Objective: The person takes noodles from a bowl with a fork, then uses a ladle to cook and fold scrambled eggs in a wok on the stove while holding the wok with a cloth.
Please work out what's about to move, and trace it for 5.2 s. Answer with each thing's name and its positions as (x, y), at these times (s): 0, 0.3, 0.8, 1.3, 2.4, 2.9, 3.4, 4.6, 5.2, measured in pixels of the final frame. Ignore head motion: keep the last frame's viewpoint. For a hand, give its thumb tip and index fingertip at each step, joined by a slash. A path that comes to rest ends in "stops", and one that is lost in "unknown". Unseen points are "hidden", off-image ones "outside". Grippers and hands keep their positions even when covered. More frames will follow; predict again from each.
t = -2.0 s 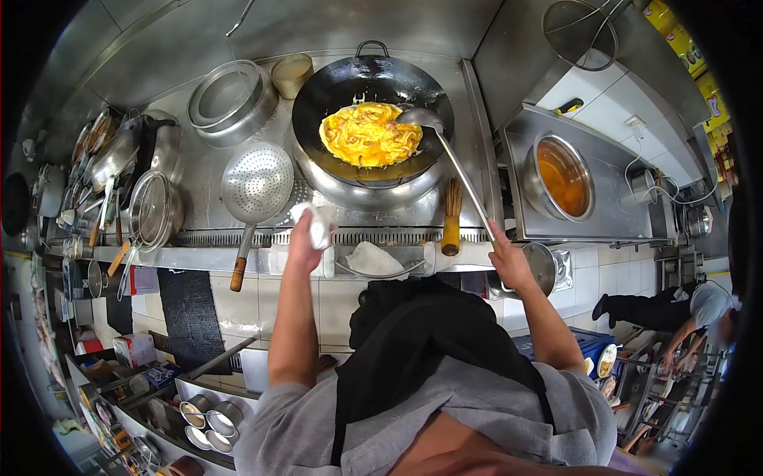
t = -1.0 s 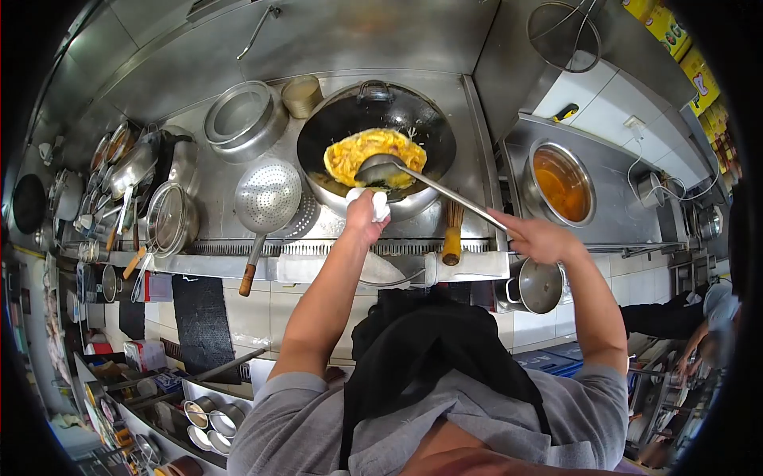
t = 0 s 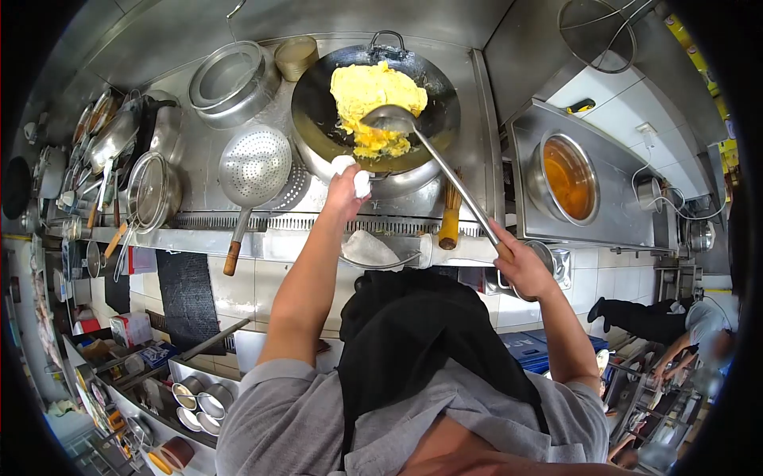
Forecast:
black wok: (376, 111) (372, 102) (370, 107) (370, 107) (370, 104) (370, 103) (354, 105) (378, 105) (383, 123)
long steel ladle with wooden handle: (449, 175) (457, 151) (421, 140) (400, 140) (403, 151) (403, 139) (428, 137) (408, 147) (405, 163)
small white cloth: (355, 176) (361, 173) (303, 262) (304, 265) (370, 176) (370, 173) (382, 148) (363, 175) (365, 211)
yellow scrambled eggs: (377, 105) (369, 105) (367, 117) (367, 117) (371, 113) (369, 115) (354, 112) (379, 113) (390, 130)
left hand: (358, 166)/(361, 168) (362, 162)/(366, 166) (294, 246)/(307, 246) (296, 254)/(308, 252) (372, 162)/(374, 167) (368, 160)/(369, 164) (388, 142)/(370, 156) (366, 164)/(369, 167) (370, 203)/(367, 199)
right hand: (501, 266)/(495, 221) (485, 241)/(488, 197) (436, 207)/(442, 170) (414, 194)/(420, 161) (424, 203)/(427, 172) (418, 189)/(424, 159) (453, 201)/(460, 160) (427, 218)/(433, 179) (469, 231)/(460, 214)

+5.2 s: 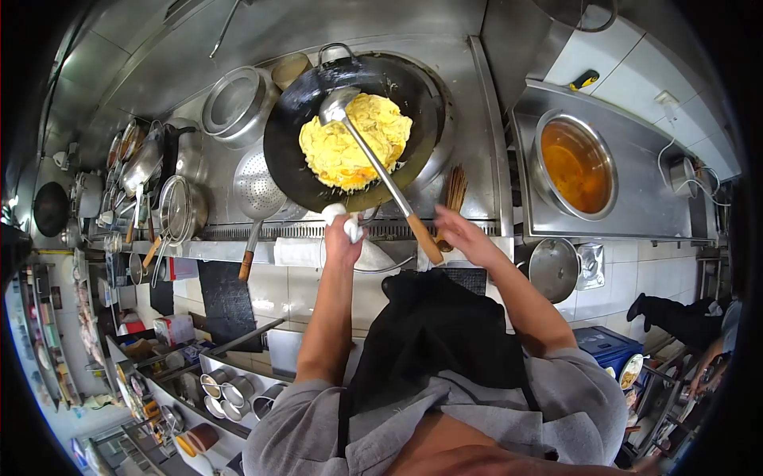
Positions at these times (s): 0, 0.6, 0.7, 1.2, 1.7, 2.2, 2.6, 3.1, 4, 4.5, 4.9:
black wok: (349, 136) (334, 174) (332, 173) (332, 173) (332, 172) (330, 173) (330, 173) (333, 168) (357, 114) stops
long steel ladle with wooden handle: (379, 170) (344, 232) (341, 232) (339, 230) (340, 229) (338, 230) (337, 229) (343, 224) (390, 135) (357, 162) (388, 141)
small white cloth: (343, 221) (309, 273) (306, 273) (309, 274) (309, 272) (307, 275) (307, 274) (309, 269) (349, 186) (297, 267) (296, 321)
yellow scrambled eggs: (355, 142) (344, 179) (341, 179) (342, 178) (342, 177) (340, 179) (339, 178) (341, 175) (358, 123) stops
left hand: (347, 213)/(345, 209) (311, 264)/(312, 263) (308, 266)/(310, 266) (310, 265)/(313, 265) (308, 264)/(313, 266) (308, 265)/(309, 265) (309, 264)/(310, 265) (310, 260)/(314, 261) (349, 175)/(350, 174) (293, 253)/(301, 251) (295, 312)/(298, 311)
right hand: (445, 236)/(437, 217) (446, 261)/(444, 262) (443, 260)/(442, 260) (435, 259)/(435, 259) (433, 260)/(433, 261) (432, 260)/(432, 260) (431, 261)/(432, 261) (444, 282)/(445, 279) (416, 210)/(420, 182) (376, 204)/(382, 181) (399, 197)/(410, 158)

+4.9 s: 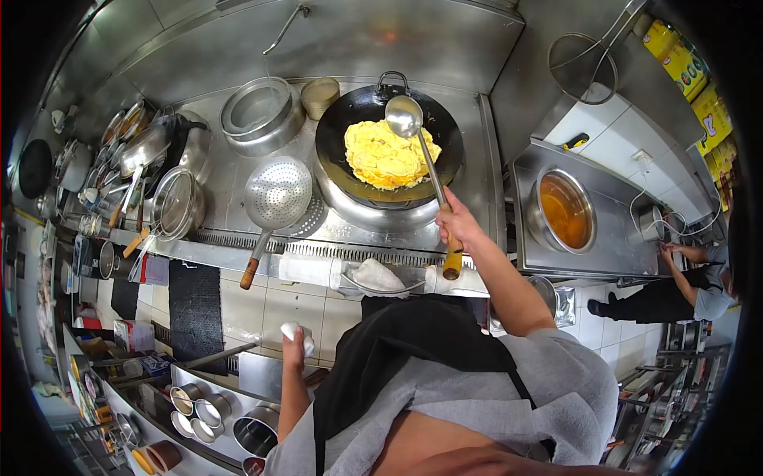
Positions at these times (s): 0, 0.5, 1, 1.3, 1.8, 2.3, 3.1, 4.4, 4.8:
long steel ladle with wooden handle: (432, 170) (427, 166) (414, 179) (413, 180) (412, 192) (436, 195) (440, 170) (408, 172) (436, 197)
small white cloth: (299, 337) (311, 355) (318, 329) (320, 337) (311, 337) (311, 341) (311, 350) stops
left hand: (300, 326)/(302, 327) (313, 340)/(312, 344) (323, 317)/(322, 323) (326, 326)/(324, 331) (318, 327)/(315, 334) (317, 331)/(312, 336) (315, 340)/(315, 348) stops
right hand: (437, 218)/(444, 188) (437, 212)/(440, 184) (428, 218)/(430, 190) (430, 229)/(432, 197) (430, 242)/(432, 214) (449, 258)/(456, 224) (445, 223)/(454, 194) (428, 231)/(428, 197) (469, 267)/(467, 227)

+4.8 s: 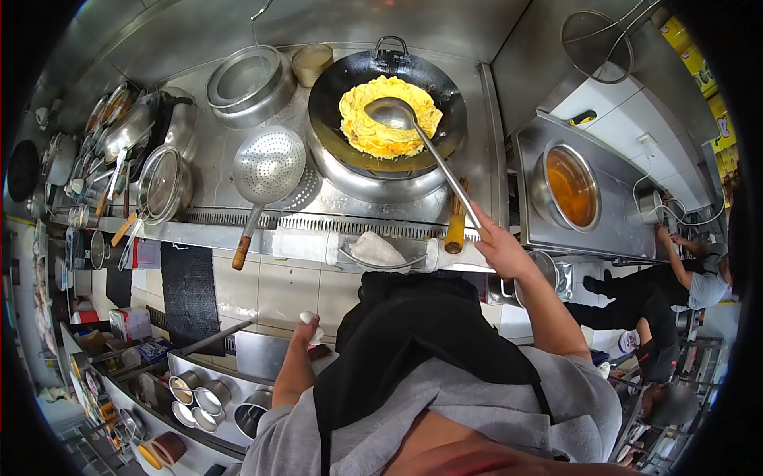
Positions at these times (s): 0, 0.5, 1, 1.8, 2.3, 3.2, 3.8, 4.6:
black wok: (386, 113) (386, 113) (386, 113) (386, 113) (386, 113) (392, 123) (395, 132) (390, 111)
long steel ladle with wooden handle: (444, 168) (463, 183) (480, 168) (466, 151) (466, 149) (480, 174) (510, 160) (483, 159)
small white cloth: (312, 326) (318, 281) (343, 260) (335, 271) (335, 261) (377, 195) (381, 205) (376, 176)
left hand: (317, 314)/(316, 322) (325, 274)/(328, 275) (351, 252)/(353, 254) (342, 264)/(343, 263) (342, 252)/(346, 253) (379, 188)/(384, 189) (383, 200)/(390, 199) (379, 167)/(383, 169)
right hand: (479, 244)/(476, 202) (510, 274)/(507, 231) (501, 258)/(506, 220) (480, 222)/(488, 186) (493, 241)/(496, 203) (508, 281)/(516, 240) (521, 271)/(532, 231) (501, 260)/(511, 219)

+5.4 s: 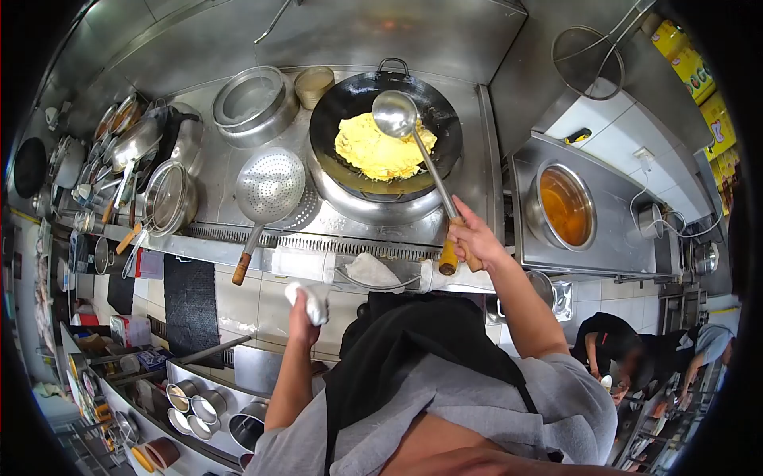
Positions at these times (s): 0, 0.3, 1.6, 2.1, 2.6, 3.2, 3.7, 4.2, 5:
long steel ladle with wooden handle: (434, 174) (419, 165) (420, 199) (444, 203) (473, 203) (438, 169) (427, 164) (451, 157) (441, 166)
small white cloth: (310, 302) (282, 318) (304, 304) (300, 293) (303, 300) (310, 305) (327, 335) (364, 395) (379, 408)
yellow scrambled eggs: (384, 146) (384, 146) (374, 143) (375, 137) (377, 135) (376, 140) (389, 146) (411, 147) (421, 145)
left hand: (299, 287)/(315, 289) (271, 306)/(283, 306) (304, 295)/(307, 296) (301, 284)/(305, 284) (304, 290)/(307, 291) (310, 295)/(313, 297) (329, 324)/(329, 330) (368, 383)/(367, 389) (384, 403)/(383, 405)
right hand: (450, 229)/(454, 197) (429, 217)/(435, 184) (467, 276)/(461, 230) (502, 280)/(487, 238) (531, 265)/(513, 230) (449, 223)/(455, 192) (450, 220)/(448, 187) (463, 193)/(457, 164) (455, 203)/(445, 173)

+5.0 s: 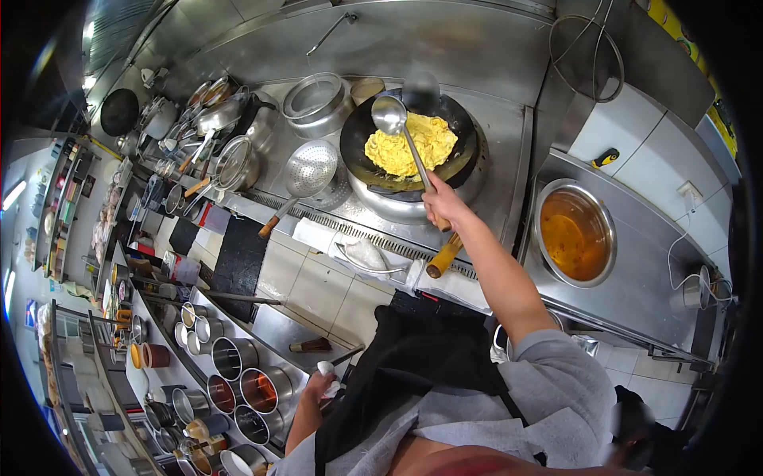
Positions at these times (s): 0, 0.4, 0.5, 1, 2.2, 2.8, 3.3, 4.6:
long steel ladle with wooden handle: (418, 163) (426, 185) (425, 193) (394, 168) (416, 160) (424, 182) (418, 179) (387, 153)
small white cloth: (328, 376) (332, 354) (333, 353) (304, 319) (307, 311) (328, 307) (316, 330) (309, 336)
yellow scrambled eggs: (410, 145) (411, 144) (408, 144) (386, 142) (384, 141) (399, 142) (392, 141) (382, 141)
left hand: (334, 374)/(334, 376) (335, 355)/(336, 355) (338, 353)/(338, 353) (311, 318)/(310, 318) (314, 311)/(313, 311) (334, 309)/(330, 308) (324, 330)/(322, 331) (317, 335)/(315, 334)
right hand: (424, 197)/(427, 171) (434, 223)/(439, 192) (434, 223)/(438, 198) (395, 208)/(407, 183) (413, 207)/(428, 181) (427, 220)/(438, 195) (422, 226)/(433, 200) (386, 187)/(400, 166)

